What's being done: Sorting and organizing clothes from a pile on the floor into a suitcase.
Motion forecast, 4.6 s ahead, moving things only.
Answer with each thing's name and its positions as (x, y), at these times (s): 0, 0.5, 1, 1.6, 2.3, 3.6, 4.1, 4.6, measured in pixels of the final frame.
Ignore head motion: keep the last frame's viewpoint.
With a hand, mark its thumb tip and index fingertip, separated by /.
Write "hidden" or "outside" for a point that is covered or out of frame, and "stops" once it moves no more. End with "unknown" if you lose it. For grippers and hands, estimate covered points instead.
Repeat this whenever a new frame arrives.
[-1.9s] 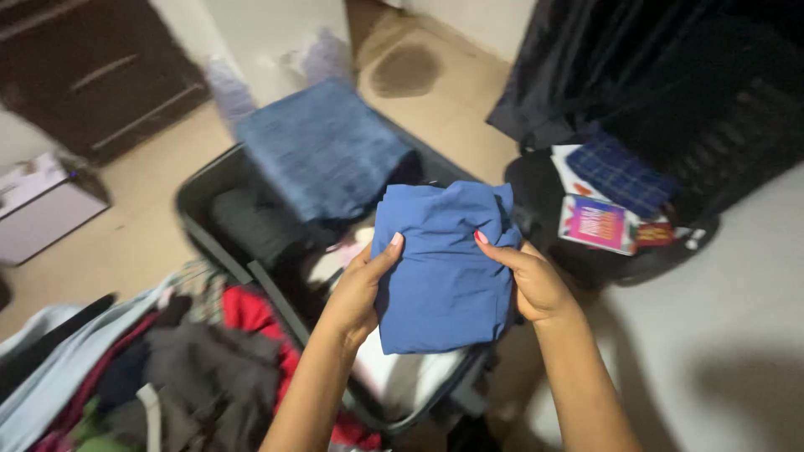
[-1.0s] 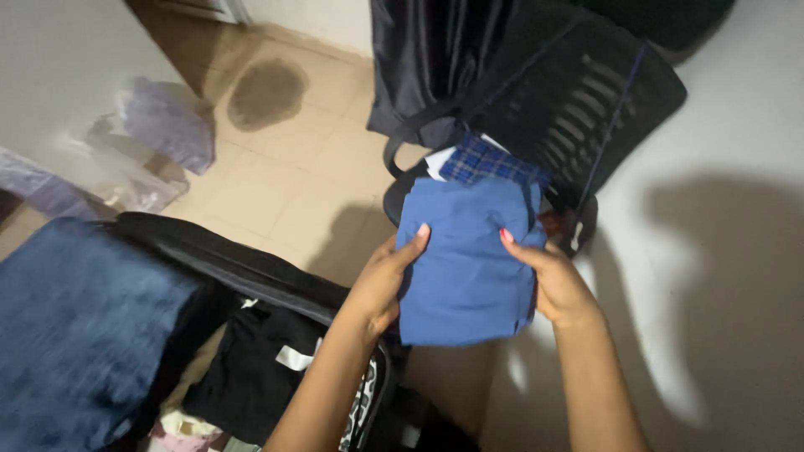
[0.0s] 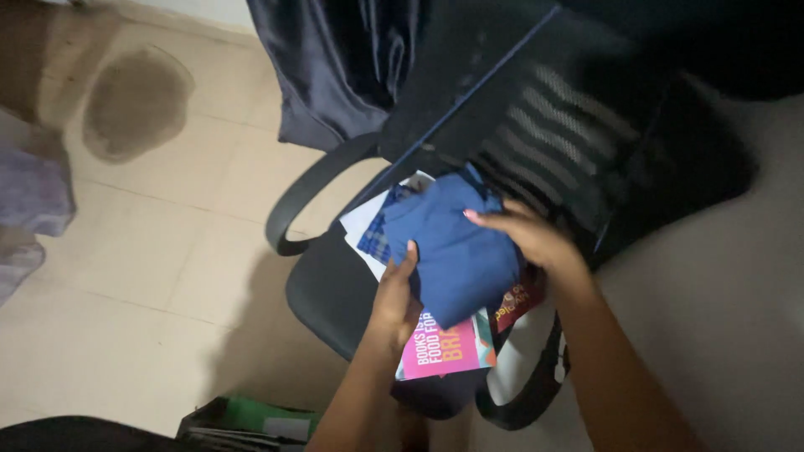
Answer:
folded blue garment: (455, 247) (443, 244) (441, 245) (444, 238) (422, 278) hidden hidden hidden
left hand: (411, 243)/(422, 236) (410, 252)/(407, 251) (413, 269)/(400, 281) (411, 278)/(410, 290) (387, 263)/(393, 240) outside outside outside
right hand: (474, 216)/(464, 215) (444, 211)/(448, 211) (441, 214)/(457, 179) (422, 252)/(432, 211) (440, 258)/(429, 240) outside outside outside

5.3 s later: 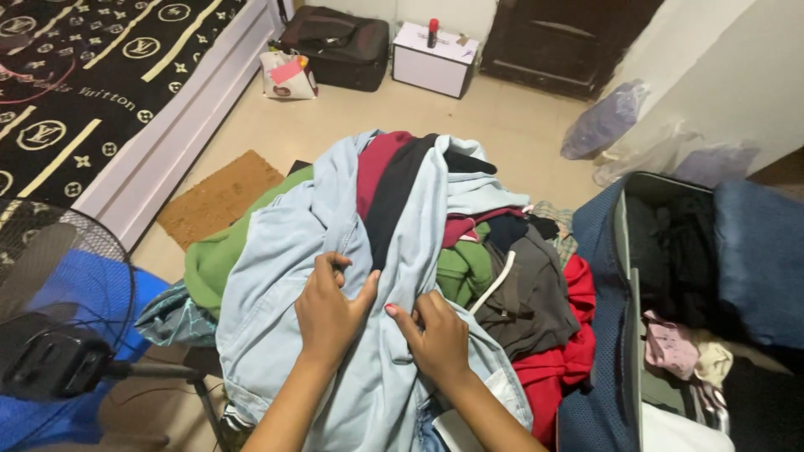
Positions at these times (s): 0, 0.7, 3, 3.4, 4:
dark grey garment: (528, 295) (528, 295) hidden hidden (541, 307)
left hand: (376, 276)/(342, 264) (370, 280)/(337, 272) (447, 306)/(433, 285) (452, 307)/(444, 287) (445, 302)/(435, 288)
right hand: (392, 310)/(420, 324) (493, 295)/(518, 313) unknown

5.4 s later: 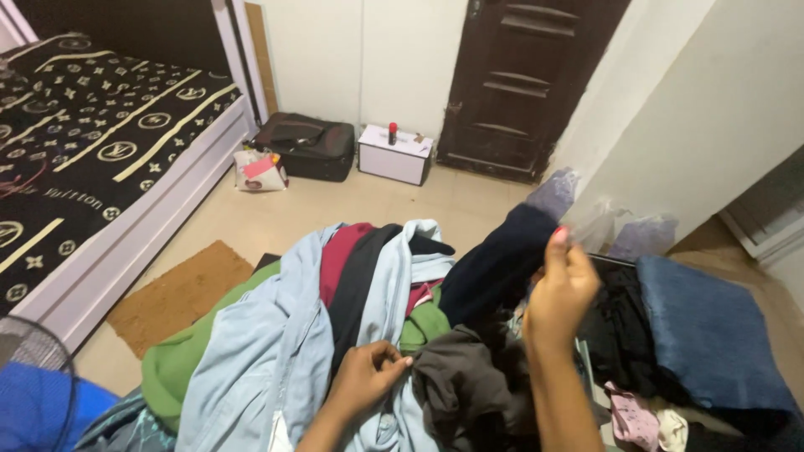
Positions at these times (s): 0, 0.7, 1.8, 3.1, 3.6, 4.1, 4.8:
navy garment with white stitching: (496, 266) (587, 175) (517, 365) stops
pale pink garment: hidden hidden (470, 291) (601, 254) hidden hidden (387, 254)
left hand: (408, 359)/(394, 365) (407, 338)/(402, 365) (412, 347)/(405, 369) (396, 354)/(399, 355) (395, 356)/(395, 349) (400, 354)/(400, 345) (346, 277)/(355, 267)
right hand: (559, 232)/(538, 245) (776, 60)/(735, 64) (531, 311)/(517, 313) (748, 173)/(732, 180) unknown

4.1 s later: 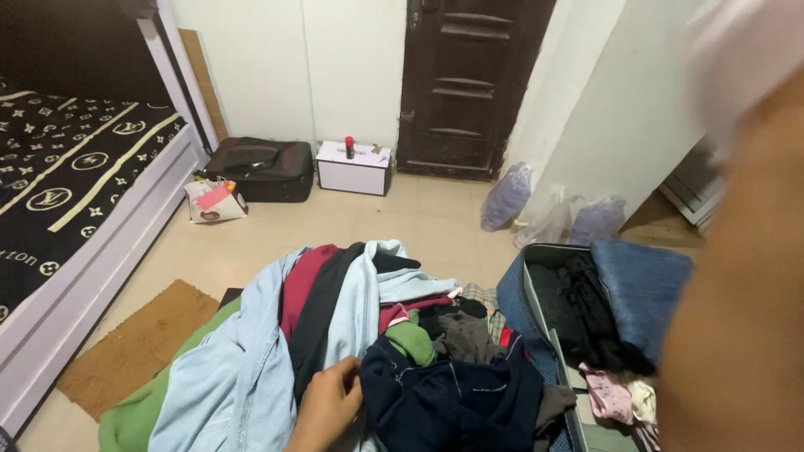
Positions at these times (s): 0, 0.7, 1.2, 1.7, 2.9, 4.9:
pale pink garment: hidden (299, 296) (361, 367) (286, 297) (408, 392) (408, 392)
black garment: (433, 320) (433, 320) (433, 320) (433, 320) (433, 289) (133, 305)
left hand: (360, 376)/(360, 367) (292, 306)/(303, 293) (264, 343)/(260, 331) unknown

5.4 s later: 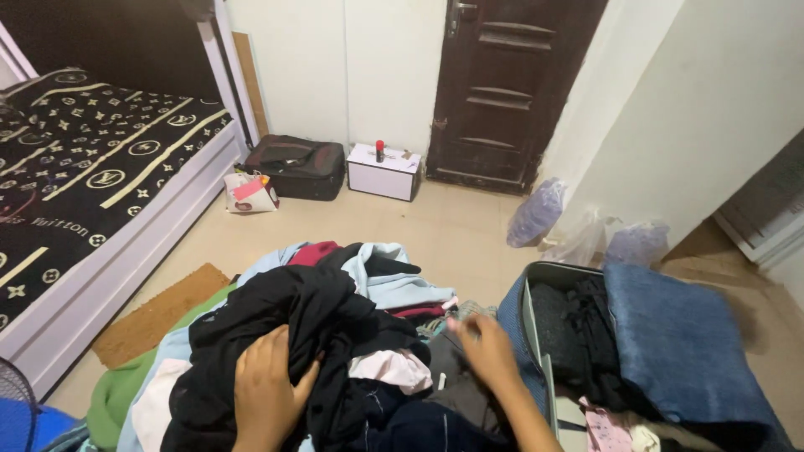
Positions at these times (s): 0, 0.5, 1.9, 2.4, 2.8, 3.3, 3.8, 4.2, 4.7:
black garment: (283, 345) (276, 335) (244, 375) stops
navy and teal leaf-print garment: (437, 329) (431, 331) (478, 253) (441, 301) (447, 298) (498, 260) (523, 204) (503, 199) (431, 288)
left hand: (314, 360)/(286, 328) (305, 373)/(277, 337) (418, 358)/(395, 298) (436, 309)/(437, 297) (415, 316)/(399, 285) (399, 374)/(392, 361) (406, 408)/(391, 378) (402, 390)/(392, 355) (420, 272)/(420, 283)
right hand: (448, 328)/(464, 324) (447, 311)/(452, 320) (533, 117)/(523, 142) (419, 353)/(428, 327) (451, 310)/(450, 312) (529, 219)/(521, 220) (600, 82)/(581, 96) (587, 65)/(558, 87) (438, 343)/(440, 325)

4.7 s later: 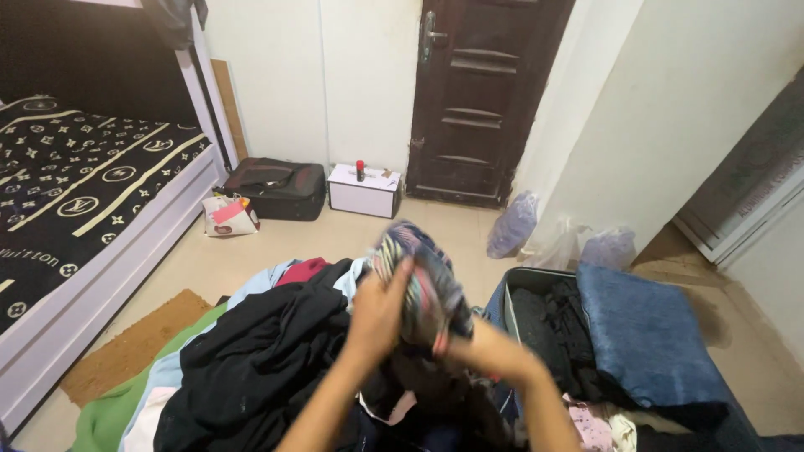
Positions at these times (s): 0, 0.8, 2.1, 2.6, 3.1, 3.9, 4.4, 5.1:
navy and teal leaf-print garment: (421, 289) (407, 178) (378, 345) (359, 334) (387, 343) (363, 332) (362, 353) (414, 355)
left hand: (410, 273)/(410, 285) outside/(324, 17) (303, 308)/(333, 313) (325, 319)/(330, 310) (295, 313)/(315, 310) (165, 313)/(179, 316) (400, 315)/(415, 290) (406, 337)/(394, 316)
right hand: (429, 339)/(429, 324) (398, 397)/(414, 373) (450, 401)/(433, 366) (370, 338)/(370, 322) (479, 294)/(471, 308) (532, 318)/(533, 302) (521, 316)/(523, 291) (572, 338)/(584, 319)

